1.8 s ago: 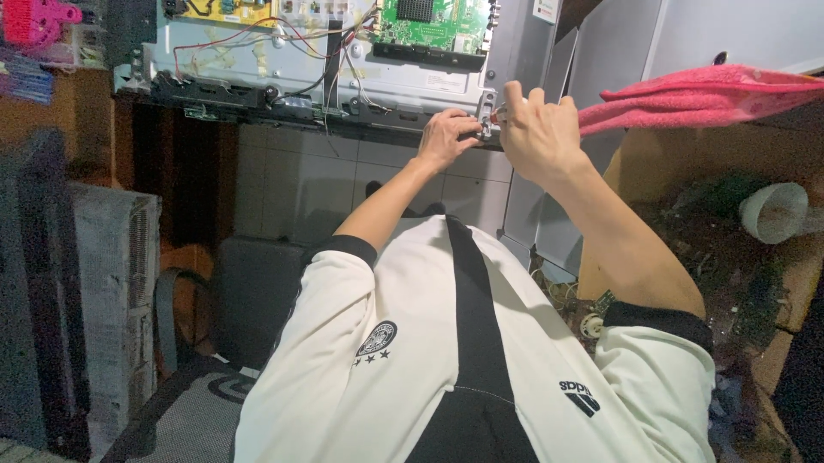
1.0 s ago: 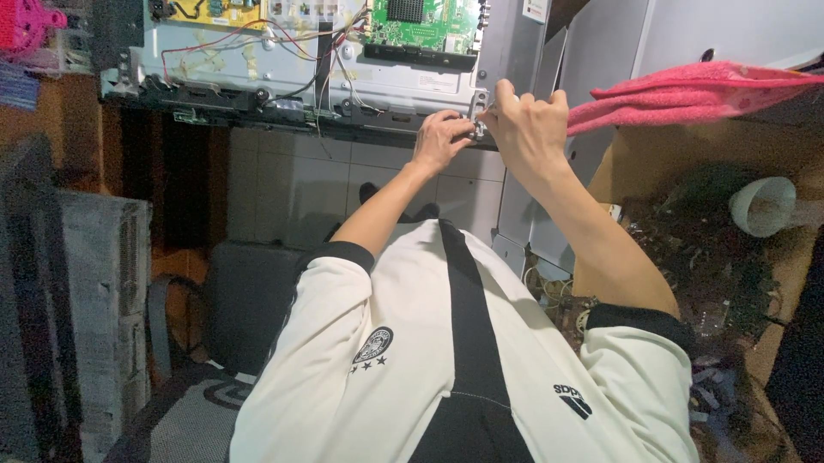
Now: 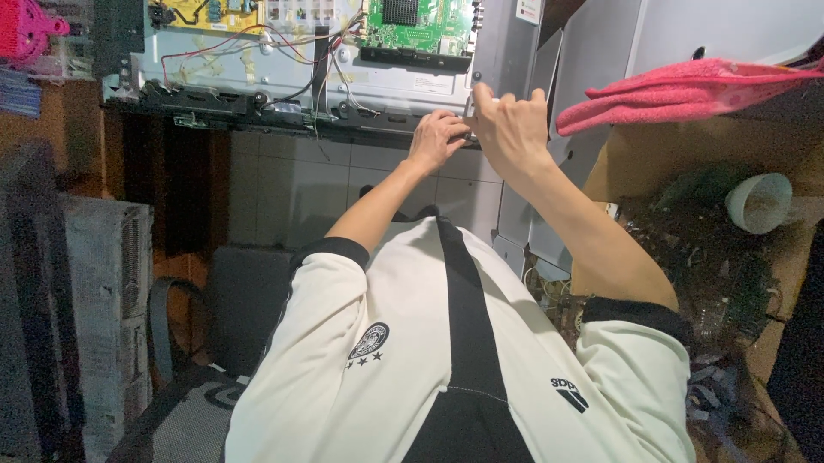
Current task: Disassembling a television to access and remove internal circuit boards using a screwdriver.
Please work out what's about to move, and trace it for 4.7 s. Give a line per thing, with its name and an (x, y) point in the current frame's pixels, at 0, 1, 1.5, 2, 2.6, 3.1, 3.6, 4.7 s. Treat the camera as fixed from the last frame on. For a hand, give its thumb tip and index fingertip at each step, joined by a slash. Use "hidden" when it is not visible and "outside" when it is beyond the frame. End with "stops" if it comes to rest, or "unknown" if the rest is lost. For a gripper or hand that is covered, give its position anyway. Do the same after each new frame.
left hand: (465, 144)/(469, 129) (462, 142)/(469, 112) (460, 141)/(466, 115) (461, 142)/(465, 130) (462, 144)/(467, 132) (460, 144)/(465, 131) stops
right hand: (469, 115)/(488, 99) (481, 115)/(490, 110) (475, 118)/(484, 101) (486, 125)/(494, 102) (483, 115)/(498, 94) (495, 116)/(492, 98) (485, 112)/(497, 96) (473, 113)/(480, 99)

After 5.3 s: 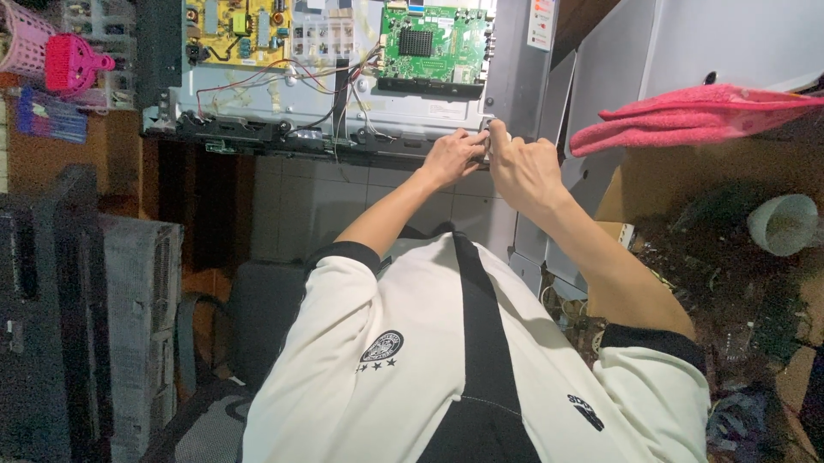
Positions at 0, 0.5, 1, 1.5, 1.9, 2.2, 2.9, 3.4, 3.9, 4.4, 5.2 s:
left hand: (476, 163)/(477, 155) (477, 165)/(480, 155) (476, 165)/(479, 155) (477, 166)/(479, 156) (477, 164)/(479, 156) (478, 164)/(478, 156) (471, 165)/(483, 154) (472, 164)/(489, 133) (473, 167)/(472, 158) (473, 165)/(476, 154) (457, 183)/(469, 157)
right hand: (497, 154)/(499, 134) (503, 151)/(508, 131) (500, 148)/(503, 127) (497, 153)/(501, 133) (495, 151)/(506, 130) (498, 151)/(503, 128) (507, 144)/(507, 133) (490, 144)/(511, 127) (510, 146)/(515, 130) stops

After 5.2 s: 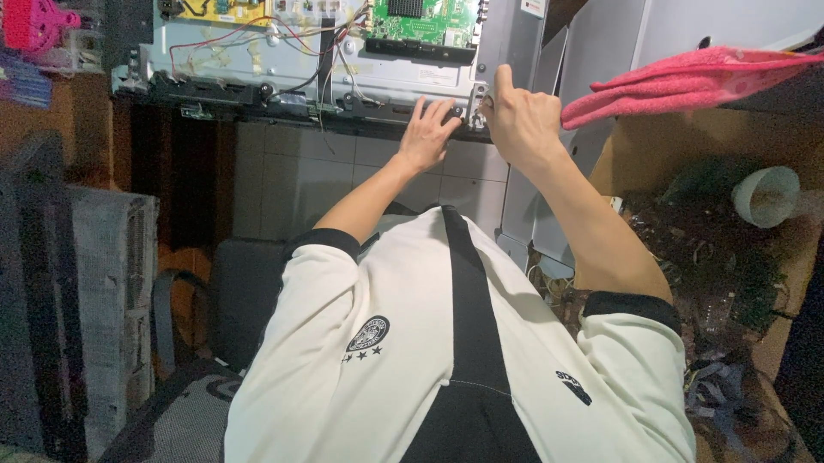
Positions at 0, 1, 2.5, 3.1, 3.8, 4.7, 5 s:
red and white handled screwdriver: (488, 102) (484, 109) (480, 110) (479, 109) (480, 107) (452, 110) (470, 113)
left hand: (444, 152)/(456, 124) (404, 161)/(410, 129) (400, 166)/(401, 148) (400, 165)/(408, 130) (403, 174)/(410, 136) (370, 156)/(361, 168) (378, 160)/(357, 175)
right hand: (481, 104)/(505, 91) (476, 110)/(501, 103) (474, 111)/(495, 105) (473, 113)/(494, 105) (473, 110)/(492, 101) (446, 103)/(462, 95) (475, 101)/(482, 92)

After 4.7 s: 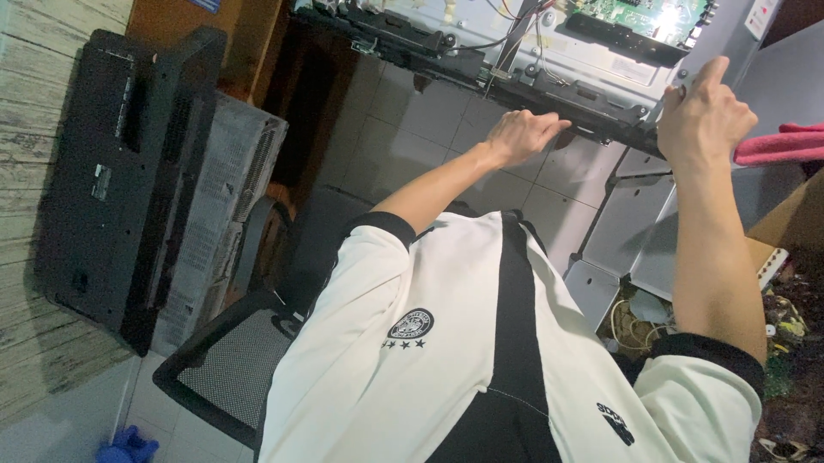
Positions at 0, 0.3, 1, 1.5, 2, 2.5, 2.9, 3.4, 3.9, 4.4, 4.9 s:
red and white handled screwdriver: (681, 95) (692, 105) (706, 104) (713, 104) (716, 106) (717, 108) (724, 104) (721, 103) (749, 99) (775, 119) (775, 120)
left hand: (564, 124)/(543, 135) (567, 131)/(535, 141) (587, 132)/(558, 138) (599, 153)/(578, 157) (600, 170)/(590, 170) (608, 167)/(600, 167) (618, 163)/(611, 163) (654, 143)/(641, 118) (651, 142)/(639, 118) (660, 136)/(658, 121) (657, 135)/(651, 121)
right hand: (674, 87)/(707, 81) (706, 93)/(721, 85) (706, 102)/(751, 94) (714, 100)/(759, 88) (715, 100)/(764, 93) (720, 97)/(774, 89) (742, 111)/(750, 96) (722, 106)/(751, 93) (744, 103)/(781, 84) (791, 128)/(819, 116) (788, 132)/(813, 122)

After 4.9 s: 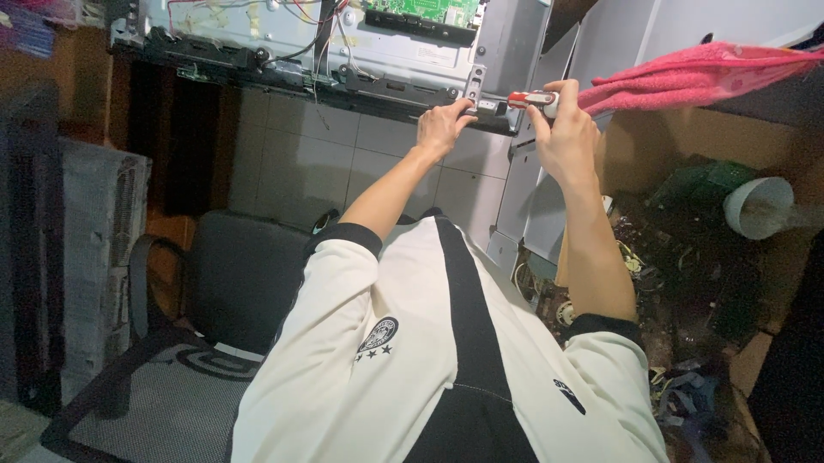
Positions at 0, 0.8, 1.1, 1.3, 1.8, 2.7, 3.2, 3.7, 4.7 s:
red and white handled screwdriver: (520, 99) (487, 121) (461, 115) (434, 110) (358, 94) (289, 25) outside outside outside
left hand: (476, 118)/(469, 105) (439, 104)/(451, 104) (402, 98)/(416, 91) (381, 89)/(392, 80) (349, 74)/(358, 65) (298, 25)/(303, 30) outside outside outside
right hand: (532, 108)/(549, 95) (514, 140)/(526, 119) (491, 133)/(498, 115) (461, 131)/(464, 117) (364, 128)/(370, 120) (301, 44)/(307, 57) outside outside outside

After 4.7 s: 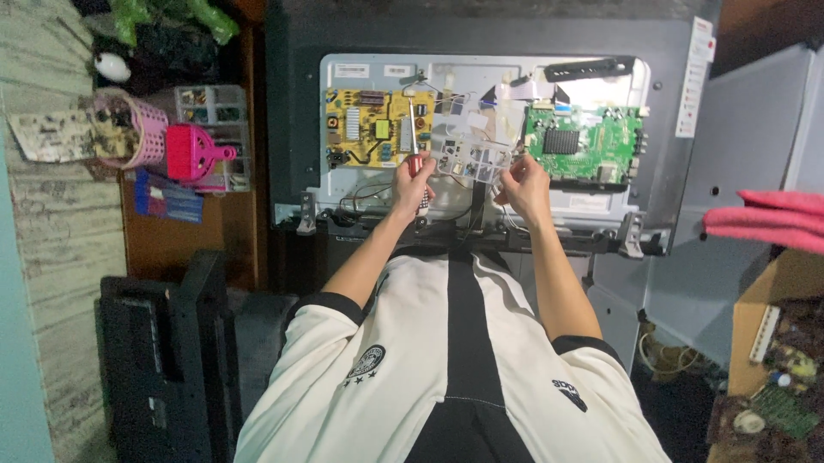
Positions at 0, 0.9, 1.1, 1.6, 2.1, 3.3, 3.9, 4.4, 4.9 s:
red and white handled screwdriver: (416, 163) (532, 205) (574, 234) (645, 306) (724, 335) (782, 350) (785, 352) (805, 360) (799, 361)
clear plastic compartment box of screws: (471, 152) (601, 222) (646, 255) (718, 330) (785, 386) (798, 400) (808, 401) (822, 407) (820, 409)
left hand: (433, 161)/(428, 157) (561, 221)/(561, 214) (609, 258)/(606, 255) (703, 330)/(693, 331) (764, 378)/(756, 372) (789, 376)/outside (794, 379)/outside (806, 389)/outside (757, 283)/(738, 290)
right hand: (500, 174)/(506, 174) (628, 262)/(632, 263) (679, 301)/(681, 302) (744, 381)/(745, 383) (790, 430)/(783, 431) (794, 432)/(780, 432) (803, 433)/(790, 440) (809, 432)/(781, 434) (782, 326)/(763, 353)

